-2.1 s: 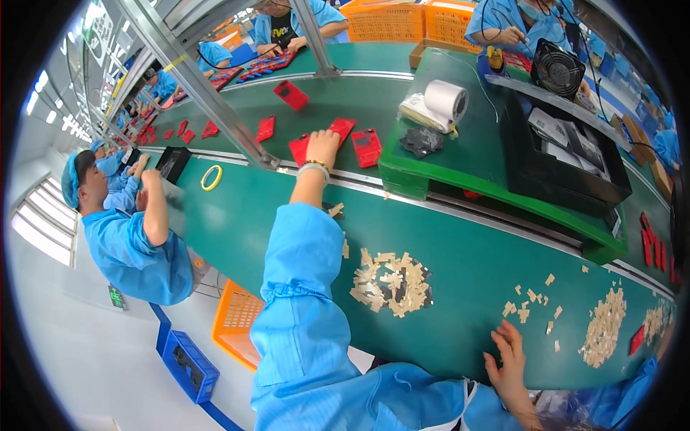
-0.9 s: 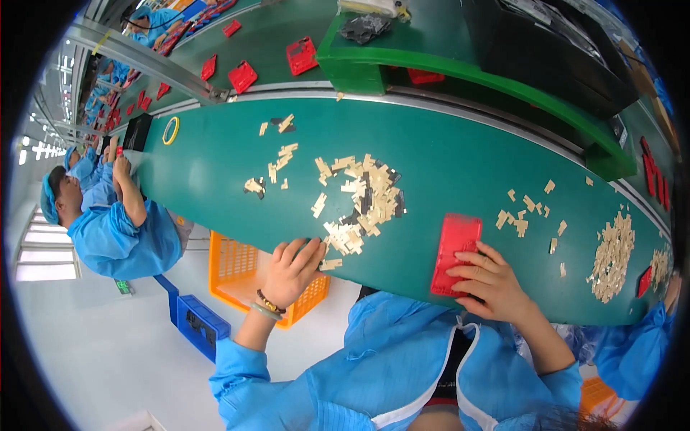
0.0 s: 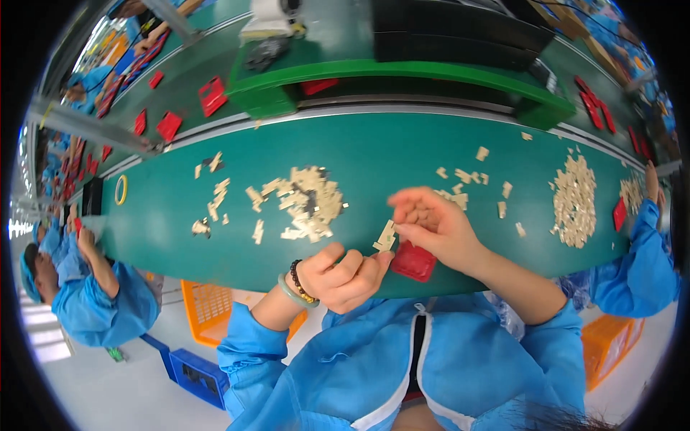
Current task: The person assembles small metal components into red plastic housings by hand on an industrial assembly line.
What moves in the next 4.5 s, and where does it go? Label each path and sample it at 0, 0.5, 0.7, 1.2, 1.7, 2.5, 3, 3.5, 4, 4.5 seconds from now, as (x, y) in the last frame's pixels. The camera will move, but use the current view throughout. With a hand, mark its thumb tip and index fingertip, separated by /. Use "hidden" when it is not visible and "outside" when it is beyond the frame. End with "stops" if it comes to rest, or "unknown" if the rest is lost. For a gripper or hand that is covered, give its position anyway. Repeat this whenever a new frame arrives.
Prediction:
red plastic housing: (415, 256) (424, 239) (423, 251) (410, 250) (413, 252) stops
small black adhesive component: (385, 236) (393, 197) (384, 224) (364, 277) (420, 230) (417, 222) (418, 229) (419, 236) (403, 209) (410, 218)
left hand: (375, 256)/(381, 255) (385, 226)/(385, 203) (381, 281)/(386, 243) (349, 288)/(355, 283) (407, 239)/(404, 234) (411, 241)/(415, 233) (425, 279)/(425, 265) (402, 242)/(411, 230) (382, 229)/(384, 209) (410, 263)/(409, 238)
right hand: (400, 229)/(390, 210) (438, 223)/(437, 208) (433, 270)/(425, 251) (418, 262)/(412, 243) (427, 224)/(419, 216) (428, 231)/(429, 219) (470, 208)/(474, 199) (428, 257)/(437, 246) (413, 211)/(419, 205) (417, 214)/(422, 217)

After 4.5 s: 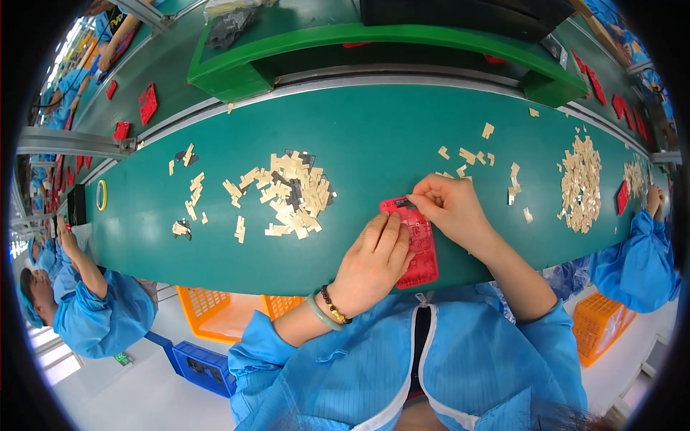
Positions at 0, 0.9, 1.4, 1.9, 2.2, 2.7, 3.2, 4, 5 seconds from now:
red plastic housing: (412, 241) (416, 241) (386, 259) (128, 89) stops
red plastic housing: hidden hidden (179, 81) (179, 81) (168, 89) (380, 261) (428, 230) (419, 227) (419, 227)
small black adhesive component: hidden hidden hidden hidden hidden hidden (254, 179) (344, 210) (392, 226)
left hand: (405, 252)/(404, 226) (408, 232)/(412, 197) (418, 269)/(421, 229) (177, 112)/(164, 87) (184, 107)/(183, 100) (334, 249)/(334, 229) (254, 178)/(247, 174) (339, 213)/(324, 182) (390, 240)/(388, 235)
right hand: (411, 198)/(417, 201) (425, 236)/(426, 217) (431, 272)/(436, 258) (420, 217)/(411, 181) (363, 129)/(346, 102) (402, 269)/(384, 232) (426, 251)/(401, 231) (373, 199)/(369, 192) (408, 240)/(402, 228)

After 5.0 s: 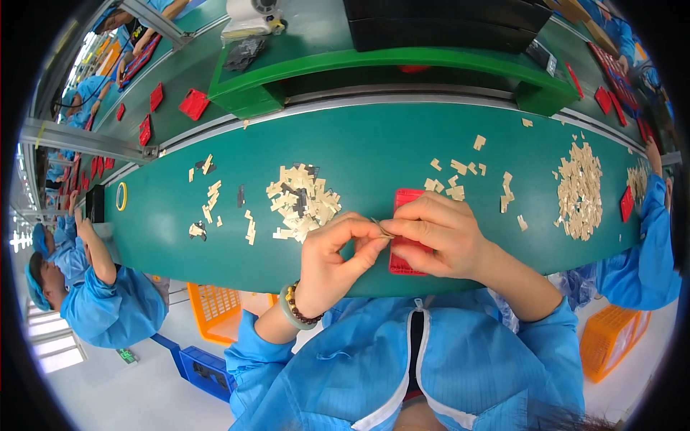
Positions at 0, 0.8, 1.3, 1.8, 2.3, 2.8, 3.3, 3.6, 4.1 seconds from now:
red plastic housing: (410, 232) (410, 232) (410, 232) (410, 232) (417, 245) (417, 245) (419, 247) (416, 245) (438, 256)
small black adhesive component: (382, 228) (424, 247) (426, 212) (426, 185) (411, 208) (408, 210) hidden hidden hidden
left hand: (381, 242)/(379, 237) (411, 256)/(418, 245) (403, 229)/(419, 219) (404, 245)/(410, 219) (415, 266)/(413, 233) (413, 268)/(414, 230) (418, 237)/(418, 216) (430, 232)/(424, 217) (439, 236)/(430, 214)
right hand: (397, 242)/(389, 229) (427, 258)/(440, 244) (460, 238)/(462, 224) (428, 185)/(431, 185) (420, 204)/(421, 209) (415, 217)/(418, 211) (432, 267)/(435, 245) (436, 286)/(432, 273) (450, 278)/(446, 270)

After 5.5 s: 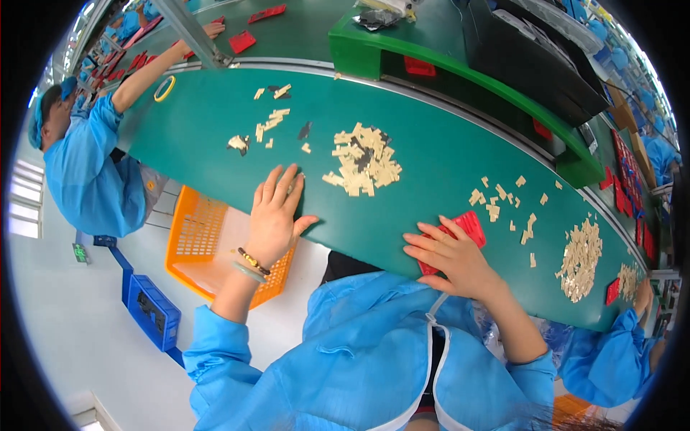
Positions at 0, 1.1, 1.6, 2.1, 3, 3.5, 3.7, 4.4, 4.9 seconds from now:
red plastic housing: (451, 244) (431, 267) (431, 267) (431, 267) (431, 267) (431, 267) (431, 267) (434, 264) (436, 260)
small black adhesive component: (295, 181) (438, 209) (454, 219) (470, 229) (448, 214) (437, 206) (446, 196) (437, 228) (443, 227)
left hand: (314, 218)/(300, 176) (433, 223)/(430, 197) (463, 226)/(465, 214) (457, 235)/(469, 223) (441, 216)/(460, 200) (414, 209)/(444, 183) (418, 199)/(437, 163) (429, 267)/(435, 245) (437, 258)/(447, 231)
right hand: (421, 282)/(408, 248) (450, 208)/(447, 197) (463, 214)/(464, 205) (470, 236)/(481, 227) (453, 226)/(461, 209) (442, 217)/(453, 202) (448, 208)/(458, 200) (444, 227)/(447, 230) (456, 251)/(460, 234)

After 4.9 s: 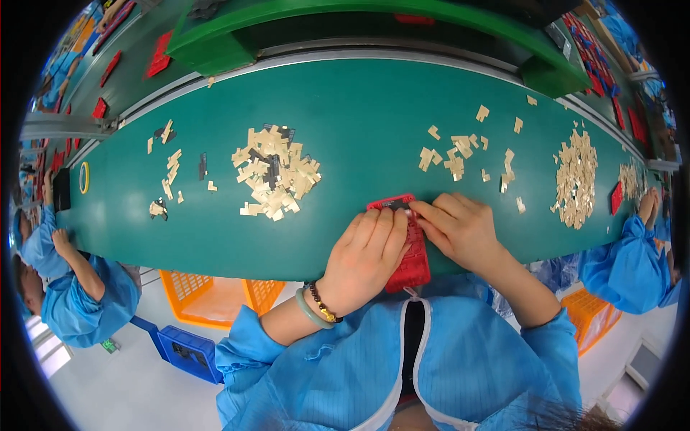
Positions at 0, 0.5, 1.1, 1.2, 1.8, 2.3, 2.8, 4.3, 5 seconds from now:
red plastic housing: (401, 244) (414, 238) hidden hidden hidden hidden hidden hidden hidden
red plastic housing: (160, 54) (160, 54) (146, 72) (136, 82) (406, 223) stops
small black adhesive component: hidden hidden hidden hidden hidden hidden (336, 176) (392, 200) (396, 178)
left hand: (400, 243)/(401, 213) (408, 238)/(407, 210) (152, 87)/(151, 78) (135, 92)/(133, 82) (273, 164)/(264, 142) (249, 151)/(247, 148) (288, 173)/(285, 149) (368, 204)/(372, 176) (398, 239)/(400, 209)
right hand: (421, 225)/(419, 205) (435, 277)/(413, 274) (308, 147)/(287, 130) (299, 159)/(286, 147) (331, 166)/(323, 144) (377, 226)/(368, 208) (337, 163)/(338, 153) (410, 214)/(409, 201) (404, 173)/(407, 178)

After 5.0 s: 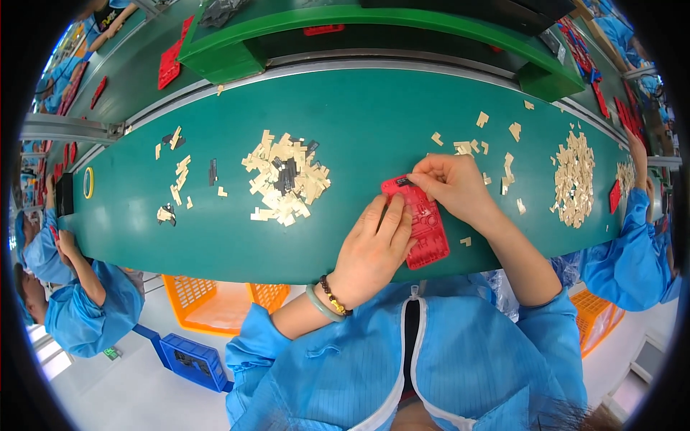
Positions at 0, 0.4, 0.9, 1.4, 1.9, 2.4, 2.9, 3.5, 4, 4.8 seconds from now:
red plastic housing: (416, 221) (419, 221) (415, 219) (425, 224) (422, 220) (419, 220) (158, 127) (169, 43) stops
red plastic housing: (169, 67) (169, 67) (169, 67) (169, 67) (169, 67) (169, 67) (169, 67) (141, 95) (420, 217) (415, 225)
small black adhesive component: (212, 170) (212, 170) (212, 170) (212, 170) (212, 170) (212, 170) (212, 170) (212, 170) (217, 172) (412, 191)
left hand: (406, 240)/(408, 211) (403, 233)/(407, 208) (408, 214)/(410, 180) (420, 209)/(418, 171) (412, 208)/(410, 173) (406, 209)/(403, 175) (186, 170)/(182, 148) (169, 116)/(164, 104) (220, 181)/(216, 176) (399, 213)/(404, 207)
right hand: (411, 176)/(414, 181) (409, 186)/(411, 176) (423, 215)/(429, 195) (436, 266)/(434, 253) (429, 266)/(428, 254) (426, 268)/(423, 254) (329, 248)/(302, 211) (401, 220)/(391, 194) (410, 270)/(391, 243) (418, 201)/(423, 185)

